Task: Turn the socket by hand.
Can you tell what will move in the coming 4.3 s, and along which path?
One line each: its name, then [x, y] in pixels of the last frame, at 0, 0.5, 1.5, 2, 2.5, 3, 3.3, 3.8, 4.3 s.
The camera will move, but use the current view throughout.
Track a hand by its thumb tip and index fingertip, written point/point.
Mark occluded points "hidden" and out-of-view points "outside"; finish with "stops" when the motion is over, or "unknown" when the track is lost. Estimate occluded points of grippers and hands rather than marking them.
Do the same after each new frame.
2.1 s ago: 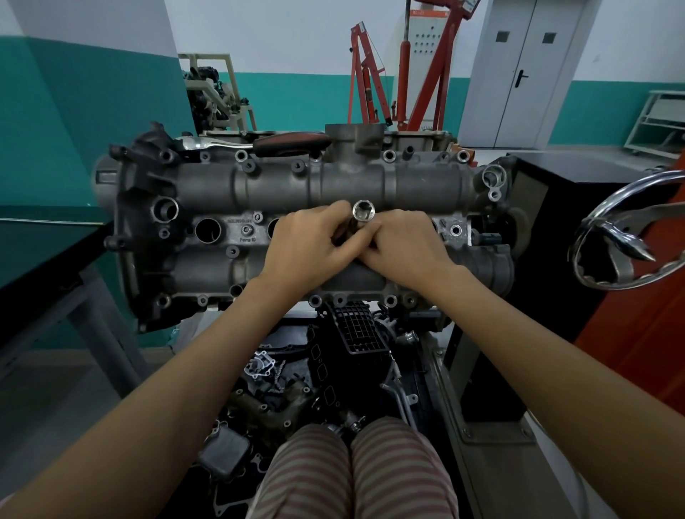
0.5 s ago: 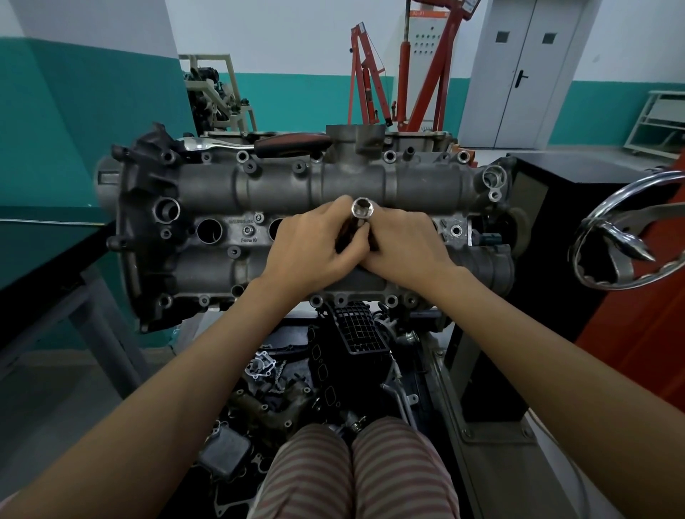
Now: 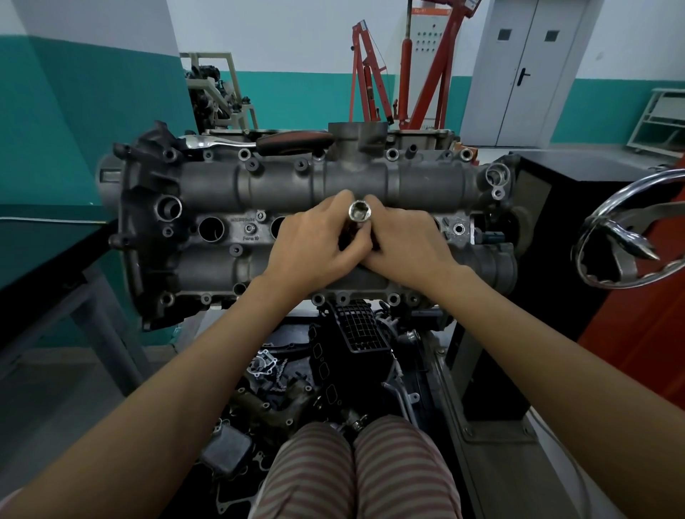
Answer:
right hand: [350, 231]/[364, 216] [352, 232]/[355, 211] [346, 231]/[363, 217] [350, 231]/[356, 211] [349, 229]/[359, 213] [349, 231]/[365, 218] [346, 229]/[361, 226] [348, 229]/[361, 227] [345, 229]/[365, 232]

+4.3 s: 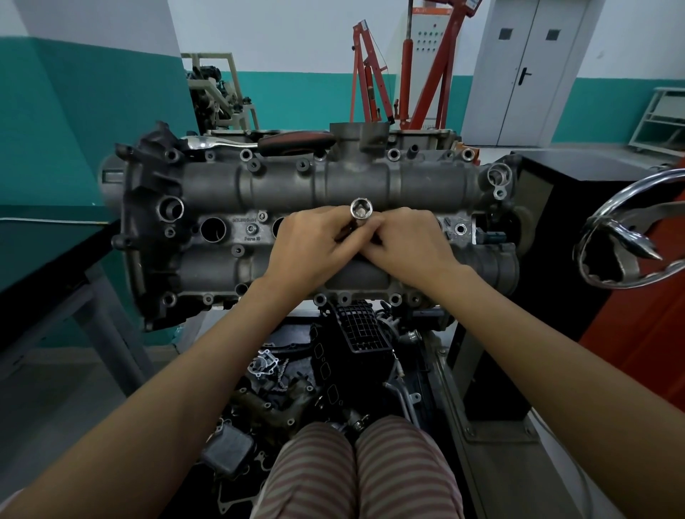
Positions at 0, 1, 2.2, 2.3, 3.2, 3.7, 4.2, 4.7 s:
right hand: [346, 229]/[367, 232] [342, 232]/[364, 230] [347, 228]/[362, 219] [349, 229]/[360, 210] [347, 231]/[364, 219] [352, 229]/[362, 213] [352, 230]/[361, 213] [349, 232]/[366, 218]

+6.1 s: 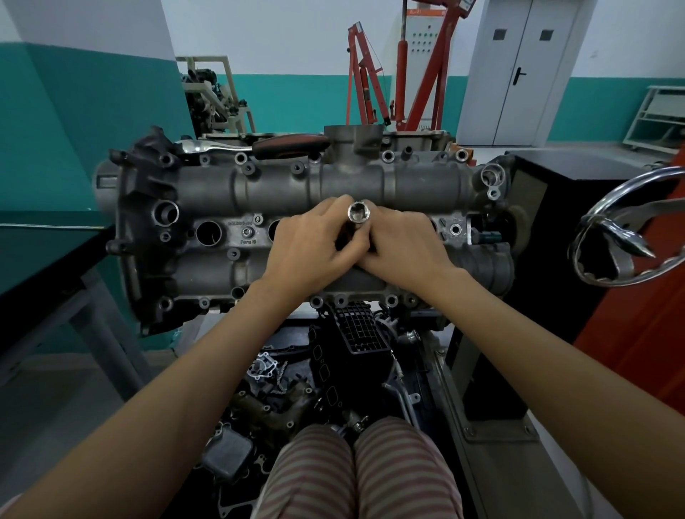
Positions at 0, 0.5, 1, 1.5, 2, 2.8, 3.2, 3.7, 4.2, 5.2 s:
left hand: [366, 216]/[347, 227] [365, 216]/[348, 228] [368, 215]/[346, 240] [366, 215]/[345, 231] [367, 216]/[348, 228] [373, 218]/[344, 237] [365, 216]/[341, 240] [364, 215]/[341, 241] [367, 216]/[339, 239] [365, 215]/[351, 232]
right hand: [344, 232]/[359, 219] [342, 232]/[355, 216] [342, 232]/[355, 213] [341, 232]/[360, 219] [342, 230]/[353, 216] [347, 231]/[366, 240] [341, 230]/[360, 230] [340, 231]/[360, 227] [339, 234]/[363, 234] [337, 234]/[352, 221]

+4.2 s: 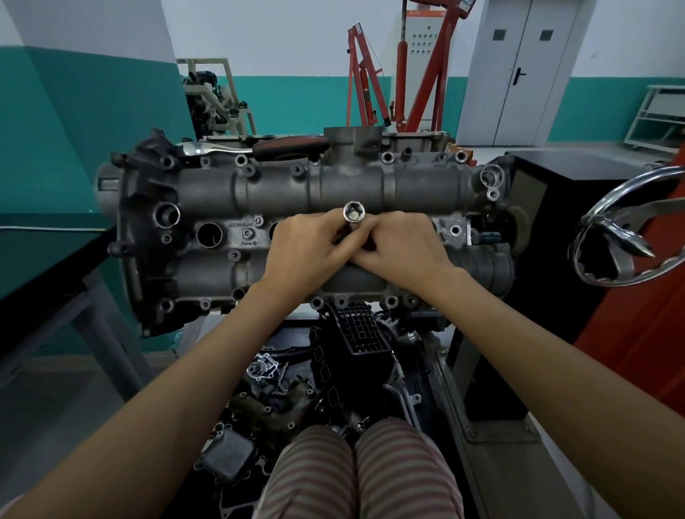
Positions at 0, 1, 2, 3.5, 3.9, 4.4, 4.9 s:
left hand: [367, 218]/[340, 240] [365, 216]/[351, 233] [367, 218]/[345, 230] [369, 219]/[346, 241] [365, 218]/[343, 232] [367, 218]/[337, 242] [366, 218]/[346, 241]
right hand: [339, 235]/[363, 235] [337, 236]/[352, 223] [341, 233]/[359, 221] [344, 235]/[366, 240] [345, 235]/[358, 220] [346, 234]/[360, 231] [346, 232]/[361, 232]

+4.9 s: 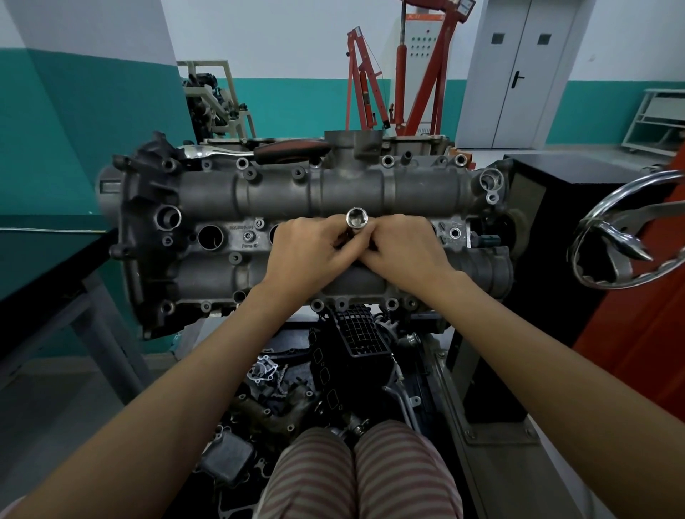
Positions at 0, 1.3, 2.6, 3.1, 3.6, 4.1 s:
left hand: [367, 222]/[346, 244] [369, 221]/[347, 234] stops
right hand: [346, 234]/[361, 235] [346, 236]/[358, 226] [347, 238]/[362, 219] stops

